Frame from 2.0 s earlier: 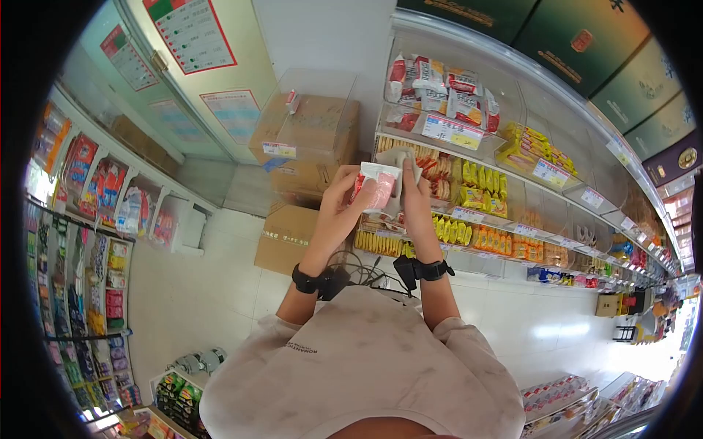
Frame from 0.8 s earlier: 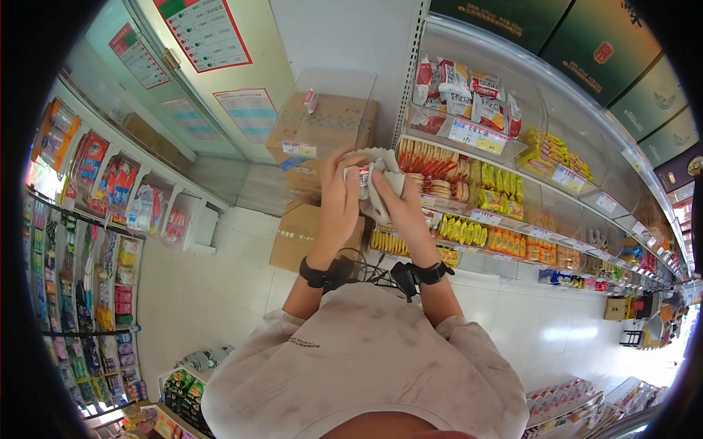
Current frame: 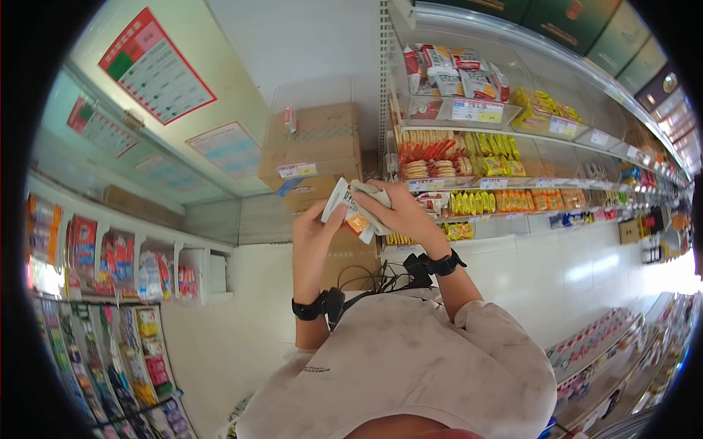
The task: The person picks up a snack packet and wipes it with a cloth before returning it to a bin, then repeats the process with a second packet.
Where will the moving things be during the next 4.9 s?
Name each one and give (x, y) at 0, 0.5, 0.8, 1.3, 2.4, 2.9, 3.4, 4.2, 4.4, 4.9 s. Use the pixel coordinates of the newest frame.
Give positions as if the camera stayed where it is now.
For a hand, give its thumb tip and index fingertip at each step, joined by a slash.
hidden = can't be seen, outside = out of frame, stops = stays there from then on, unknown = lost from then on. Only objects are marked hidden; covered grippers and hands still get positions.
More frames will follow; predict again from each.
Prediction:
gray cleaning cloth: (373, 204) (413, 192) (465, 169) (534, 135) (476, 76) (322, 134) (294, 122) (316, 131) (312, 153) (349, 177)
red and white snack packet: (350, 212) (391, 201) (446, 188) (481, 121) hidden hidden hidden hidden hidden hidden
red and white snack packet: (290, 120) (290, 120) (290, 120) (290, 120) (290, 120) (290, 120) (283, 119) (280, 159) (285, 166) (323, 188)
left hand: (344, 210)/(347, 205) (389, 204)/(389, 194) (434, 182)/(435, 172) (465, 120)/(458, 112) (316, 139)/(320, 134) (287, 134)/(291, 132) (278, 111)/(289, 113) (262, 151)/(266, 145) (269, 163)/(268, 155) (307, 187)/(310, 178)
right hand: (357, 197)/(358, 192) (399, 195)/(399, 184) (452, 172)/(451, 161) (526, 120)/(519, 120) (477, 62)/(477, 49) (321, 110)/(313, 119) (291, 102)/(289, 113) (318, 120)/(313, 127) (310, 137)/(309, 144) (340, 171)/(339, 168)

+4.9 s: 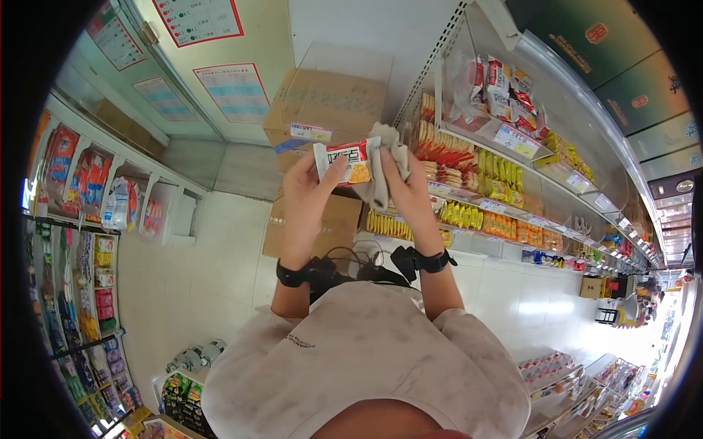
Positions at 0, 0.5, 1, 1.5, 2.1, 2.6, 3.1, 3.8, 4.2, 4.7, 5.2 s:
gray cleaning cloth: (386, 162) (483, 210) (509, 190) (512, 201) (506, 182) (503, 194) (474, 203) (375, 217) (376, 217) (468, 208) (603, 217)
red and white snack packet: (347, 162) (397, 178) (424, 158) (445, 154) (446, 163) (434, 178) (438, 181) (364, 202) (348, 215) (388, 199) (425, 184)
left hand: (343, 159)/(344, 150) (418, 182)/(411, 173) (450, 173)/(438, 155) (464, 175)/(460, 152) (468, 185)/(463, 166) (438, 175)/(434, 167) (443, 189)/(441, 187) (354, 192)/(357, 176) (334, 203)/(348, 200) (415, 199)/(410, 192) (452, 174)/(448, 166)
right hand: (380, 154)/(376, 149) (432, 193)/(436, 188) (477, 165)/(458, 153) (486, 159)/(467, 152) (479, 169)/(452, 168) (474, 171)/(461, 166) (453, 192)/(453, 180) (380, 193)/(366, 202) (371, 213)/(371, 217) (430, 205)/(419, 207) (569, 217)/(564, 202)

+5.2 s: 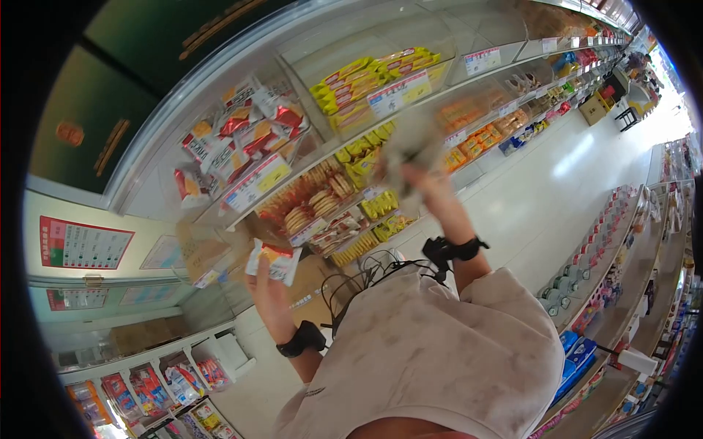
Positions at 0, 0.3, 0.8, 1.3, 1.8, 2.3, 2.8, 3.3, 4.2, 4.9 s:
gray cleaning cloth: (411, 151) (520, 54) (441, 54) (322, 144) stops
red and white snack packet: (274, 262) (279, 256) (261, 270) (211, 330) (189, 336) (190, 307) (188, 303) (189, 310) (204, 304) (199, 307)
red and white snack packet: hidden hidden (192, 185) (201, 155) (192, 219) (222, 273) (228, 278) (215, 284) (227, 279) (220, 280)
red and white snack packet: hidden hidden hidden hidden hidden hidden hidden hidden (190, 201) (193, 156)
left hand: (259, 259)/(257, 249) (264, 250)/(272, 238) (269, 271)/(258, 262) (206, 334)/(208, 322) (181, 341)/(182, 321) (187, 307)/(188, 285) (178, 306)/(188, 283) (190, 307)/(185, 288) (193, 305)/(195, 284) (187, 311)/(188, 291)
right hand: (404, 172)/(392, 149) (516, 58)/(526, 45) (487, 77)/(469, 52) (179, 212)/(162, 187) (158, 287)/(152, 255) (200, 305)/(193, 288) (204, 304)/(191, 279) (201, 312)/(187, 292) (201, 291)/(192, 284) (202, 159)/(181, 128)

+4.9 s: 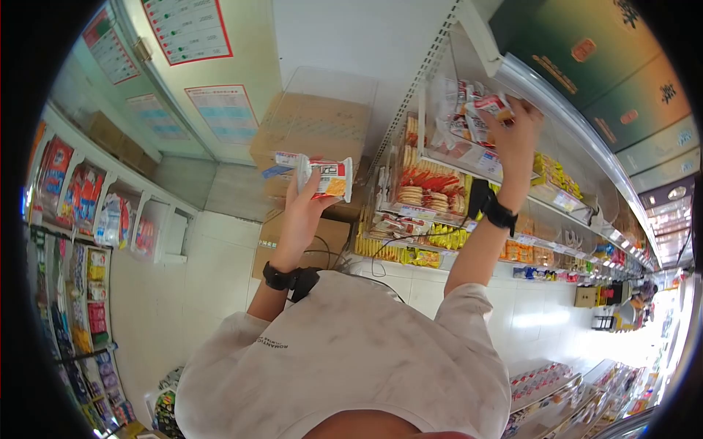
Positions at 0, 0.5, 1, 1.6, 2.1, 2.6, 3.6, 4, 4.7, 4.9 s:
red and white snack packet: (494, 108) (365, 176) (359, 180) (341, 173) (335, 174) (364, 186) hidden hidden hidden hidden
red and white snack packet: hidden hidden hidden (512, 128) (507, 133) (429, 184) (359, 171) (306, 160) hidden hidden
stack of red and white snack packets: hidden hidden hidden hidden hidden hidden (347, 172) (298, 161) (262, 179) (262, 176)
left hand: (311, 171)/(321, 156) (335, 171)/(341, 150) (345, 182)/(348, 158) (335, 177)/(331, 158) (329, 179)/(326, 161) (357, 187)/(349, 163) (353, 196)/(335, 156) (295, 172)/(288, 152) (255, 182)/(269, 169) (255, 183)/(269, 168)
right hand: (489, 113)/(511, 90) (359, 186)/(378, 168) (355, 179)/(364, 167) (509, 136)/(514, 122) (494, 138)/(517, 121) (422, 182)/(442, 165) (378, 163)/(375, 158) (311, 173)/(319, 150) (257, 202)/(278, 147) (258, 198)/(274, 149)

